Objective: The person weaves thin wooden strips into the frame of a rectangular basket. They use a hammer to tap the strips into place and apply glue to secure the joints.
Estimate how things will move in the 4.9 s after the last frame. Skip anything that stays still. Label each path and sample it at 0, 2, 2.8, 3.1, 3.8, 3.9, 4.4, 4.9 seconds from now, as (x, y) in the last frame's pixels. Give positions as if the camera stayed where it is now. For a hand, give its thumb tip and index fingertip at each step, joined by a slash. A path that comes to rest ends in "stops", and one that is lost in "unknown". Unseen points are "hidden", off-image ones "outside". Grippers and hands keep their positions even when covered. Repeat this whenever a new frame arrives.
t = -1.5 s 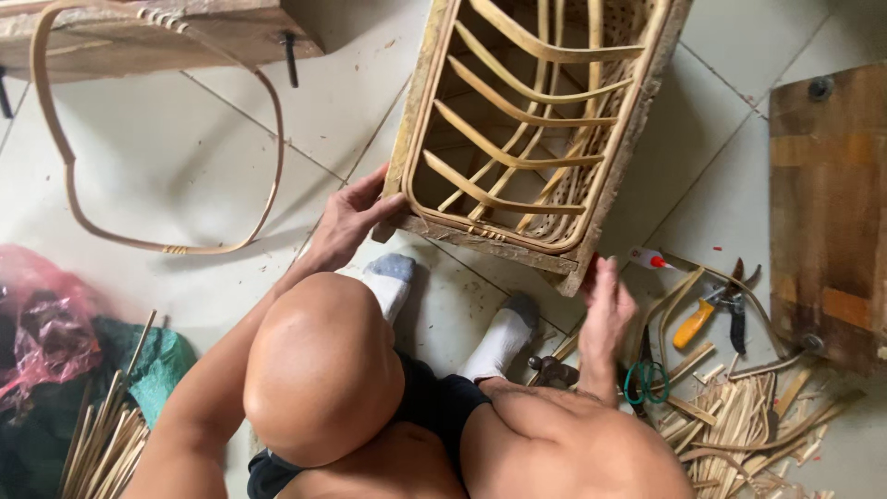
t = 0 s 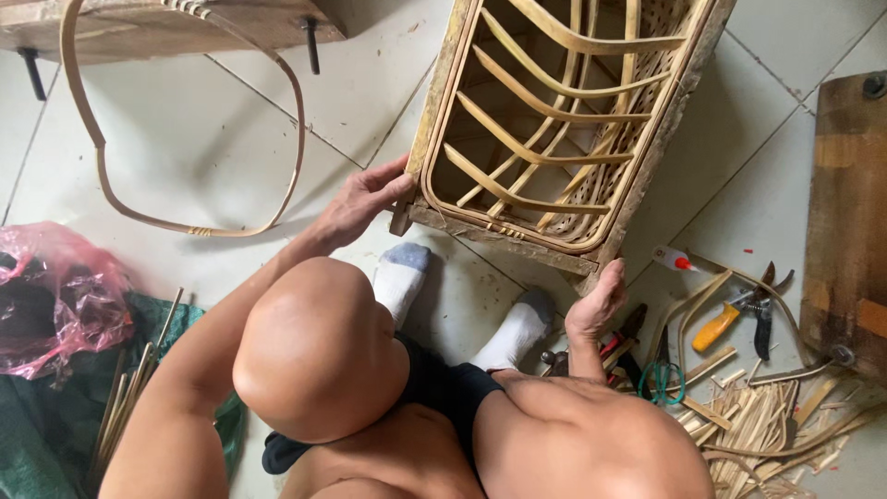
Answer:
rectangular woven basket in wooden frame: (559, 118) (580, 99) (561, 91) (526, 113) (507, 145) (508, 146) (529, 142) (542, 129)
black-bladed knife: (633, 374) (633, 374) (633, 374) (633, 374) (633, 374) (633, 374) (668, 435) (554, 291)
left hand: (408, 181)/(421, 153) outside (412, 188)/(390, 127) (399, 231)/(403, 181) (418, 227)/(432, 205) (417, 228)/(428, 205) (436, 232)/(443, 210) (434, 229)/(437, 202)
right hand: (618, 265)/(607, 252) (666, 248)/(649, 230) (788, 120)/(782, 106) (671, 340)/(683, 324) (622, 422)/(626, 419) (635, 420)/(642, 417) (598, 449)/(610, 425) (555, 333)/(583, 295)

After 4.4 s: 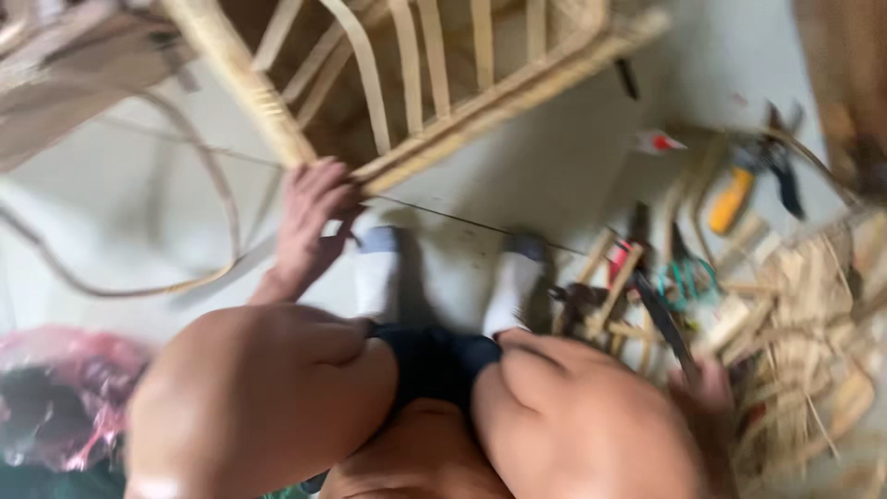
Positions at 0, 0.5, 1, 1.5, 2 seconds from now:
rectangular woven basket in wooden frame: (409, 67) (405, 47) (385, 44) stops
black-bladed knife: (669, 330) (498, 223) (396, 213) (377, 192) (374, 187)
left hand: (358, 209)/(347, 185) (350, 208)/(330, 181) (342, 206)/(320, 180) (340, 207)/(318, 178) (336, 206)/(313, 177)
right hand: (601, 365)/(608, 338) (514, 269)/(527, 218) (437, 255)/(412, 217) (422, 239)/(396, 200) (420, 231)/(395, 192)

